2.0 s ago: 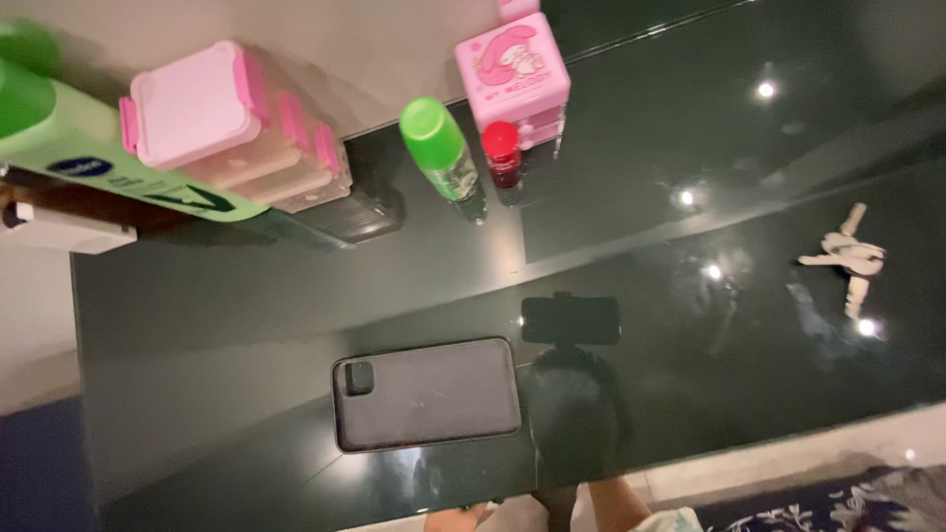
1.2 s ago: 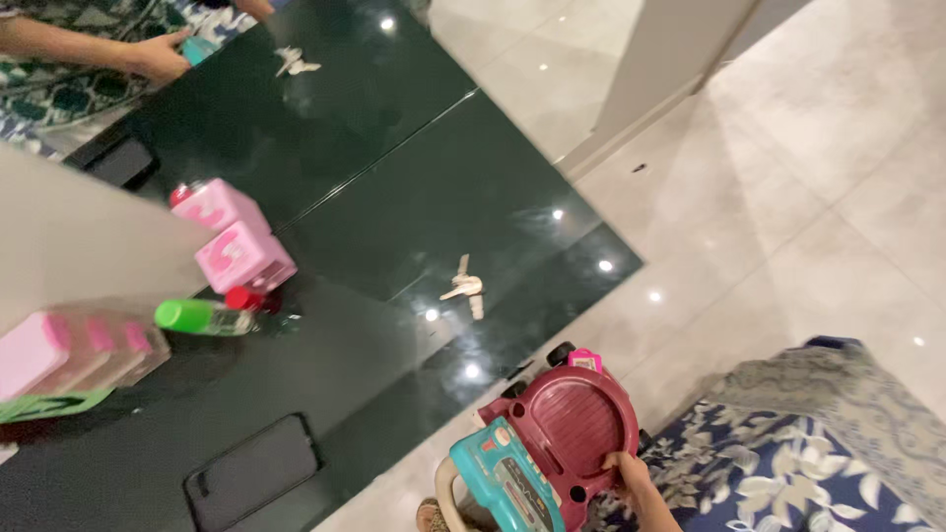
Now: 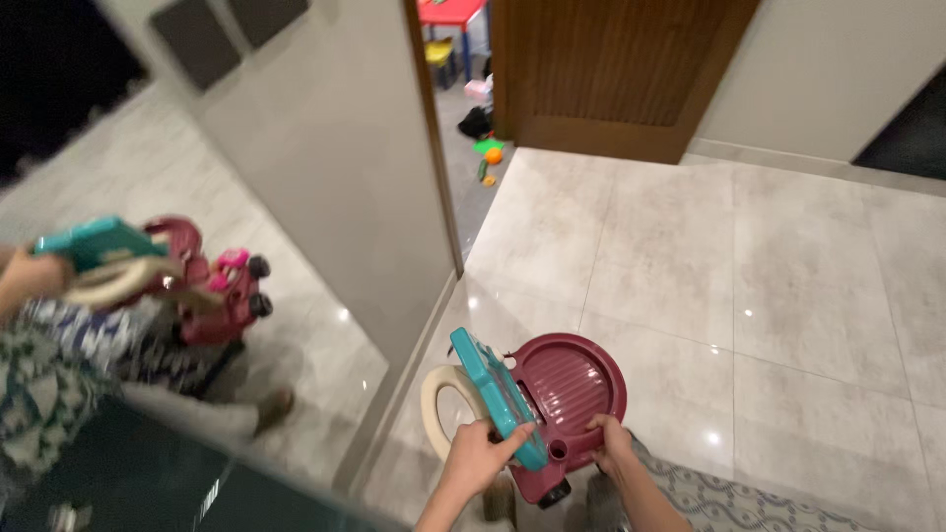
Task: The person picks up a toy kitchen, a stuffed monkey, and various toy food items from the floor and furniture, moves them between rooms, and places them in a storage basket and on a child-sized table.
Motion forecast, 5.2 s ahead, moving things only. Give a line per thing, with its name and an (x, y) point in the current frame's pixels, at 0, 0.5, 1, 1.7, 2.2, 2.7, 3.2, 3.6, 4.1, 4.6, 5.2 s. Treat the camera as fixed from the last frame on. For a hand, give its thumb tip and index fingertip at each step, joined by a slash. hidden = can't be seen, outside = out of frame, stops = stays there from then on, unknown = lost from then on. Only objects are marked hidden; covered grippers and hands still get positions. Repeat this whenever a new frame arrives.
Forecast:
maroon and teal toy kitchen cart: (535, 406) (566, 246) (575, 132) (508, 35) outside outside outside outside outside outside outside
left hand: (529, 427)/(517, 439) (544, 211)/(531, 228) (564, 92)/(549, 102) outside outside outside outside outside outside outside outside
right hand: (589, 418)/(591, 418) (606, 280)/(607, 286) (603, 173)/(605, 178) (535, 73)/(537, 76) (480, 26)/(481, 29) (427, 1)/(430, 5) outside outside outside outside outside

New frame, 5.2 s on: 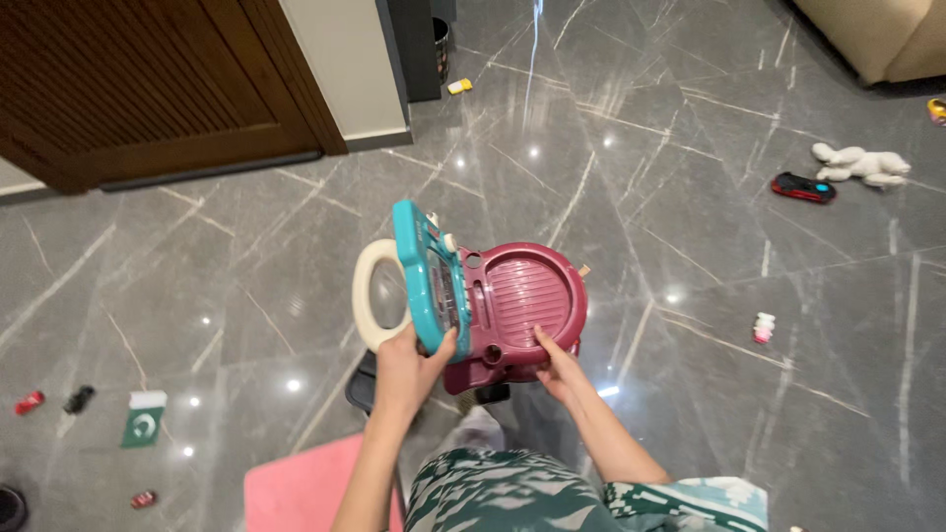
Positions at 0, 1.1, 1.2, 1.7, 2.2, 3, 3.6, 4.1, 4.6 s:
maroon and teal toy kitchen cart: (480, 306) (439, 42) (435, 36) (425, 32) (447, 64) (448, 85) (457, 70) stops
left hand: (454, 333)/(439, 325) (411, 21)/(406, 22) (406, 15)/(403, 16) (397, 24)/(396, 22) (421, 57)/(418, 58) (426, 74)/(421, 71) (430, 57)/(427, 48) (482, 47)/(487, 45) (493, 73)/(499, 77)
right hand: (538, 332)/(537, 333) (475, 92)/(476, 97) (469, 85)/(471, 91) (452, 69)/(458, 83) (465, 103)/(463, 108) (469, 126)/(472, 136) (465, 57)/(462, 60) (489, 35)/(494, 42) (499, 77)/(506, 83)

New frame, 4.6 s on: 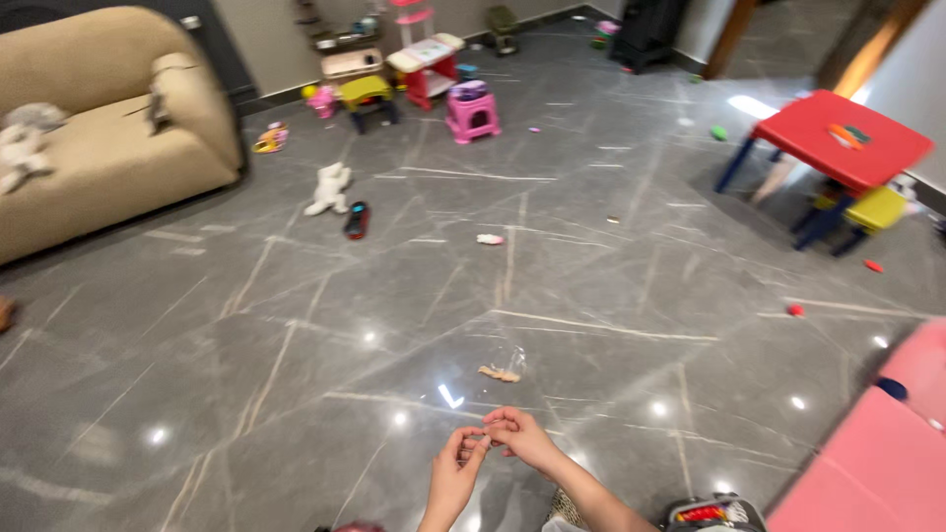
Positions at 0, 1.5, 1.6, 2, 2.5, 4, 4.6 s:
left hand: (485, 444)/(483, 435) (929, 235)/(941, 229) outside outside outside outside outside
right hand: (490, 432)/(486, 424) (933, 253)/(931, 250) outside outside outside outside outside

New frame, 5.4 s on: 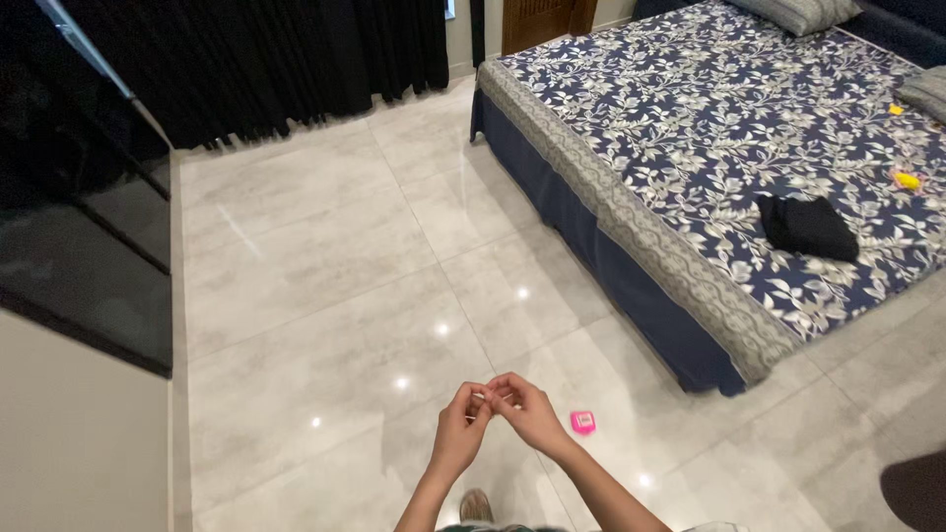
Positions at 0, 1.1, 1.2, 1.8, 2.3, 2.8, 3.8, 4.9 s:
left hand: (488, 402)/(488, 395) (394, 82)/(400, 83) (391, 66)/(396, 67) outside/(409, 1) outside outside outside outside
right hand: (490, 398)/(489, 389) (396, 70)/(397, 73) (393, 54)/(395, 58) outside/(409, 1) outside outside outside outside

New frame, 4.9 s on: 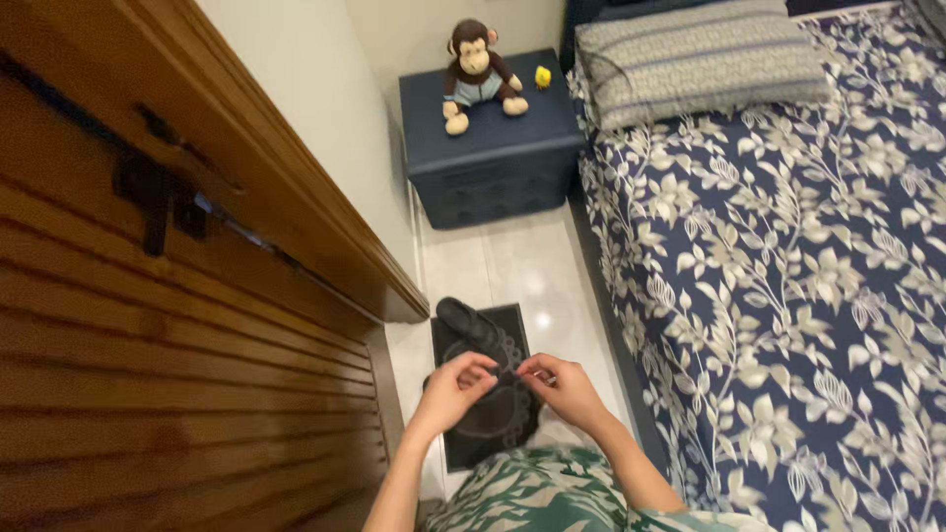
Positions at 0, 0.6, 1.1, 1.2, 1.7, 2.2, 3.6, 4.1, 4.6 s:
brown stuffed monkey: (477, 75) (477, 75) (477, 75) (477, 75) (477, 75) (476, 82) (521, 251) (645, 421) outside
small yellow toy duck: (542, 77) (542, 77) (542, 77) (542, 77) (542, 77) (542, 77) (462, 182) (539, 378) outside
left hand: (493, 379)/(491, 365) (578, 204)/(574, 202) (553, 116)/(551, 114) (540, 99)/(538, 97) (488, 58)/(482, 52) (484, 42)/(455, 17) (532, 190)/(524, 231) (695, 392)/(717, 438) outside
right hand: (527, 378)/(524, 373) (585, 202)/(580, 196) (576, 119)/(574, 120) (569, 109)/(567, 110) (549, 95)/(548, 94) (537, 93)/(535, 87) (474, 178)/(470, 177) (546, 363)/(533, 366) outside

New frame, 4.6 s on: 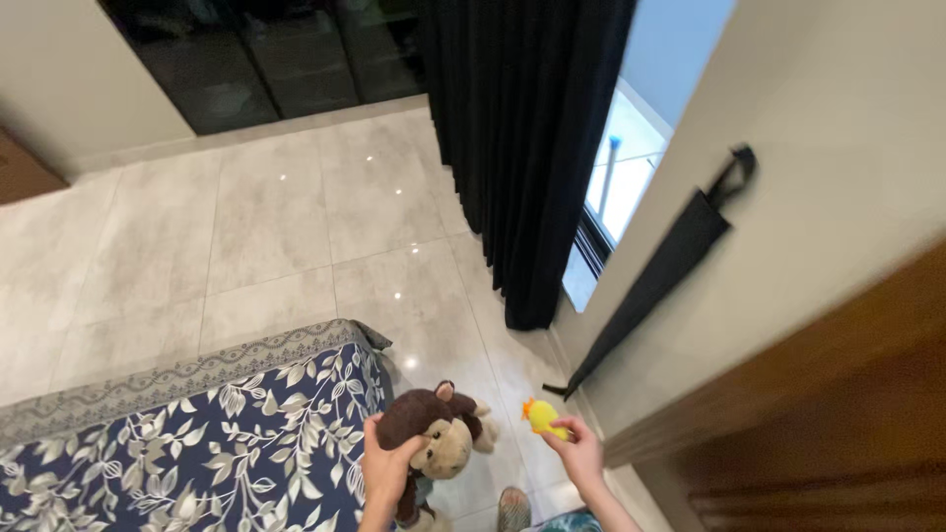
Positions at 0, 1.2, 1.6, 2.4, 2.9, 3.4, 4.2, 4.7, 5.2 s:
brown stuffed monkey: (432, 440) (316, 175) (257, 169) (96, 119) (3, 123) outside outside outside outside
small yellow toy duck: (542, 417) (377, 135) (300, 108) (154, 69) (21, 66) outside outside outside outside
left hand: (422, 439)/(388, 418) (302, 137)/(277, 144) (246, 134)/(219, 148) (68, 75)/(44, 88) outside outside outside outside outside
right hand: (543, 434)/(552, 426) (384, 147)/(387, 144) (307, 114)/(310, 113) (160, 73)/(164, 73) (31, 68)/(33, 68) outside outside outside outside

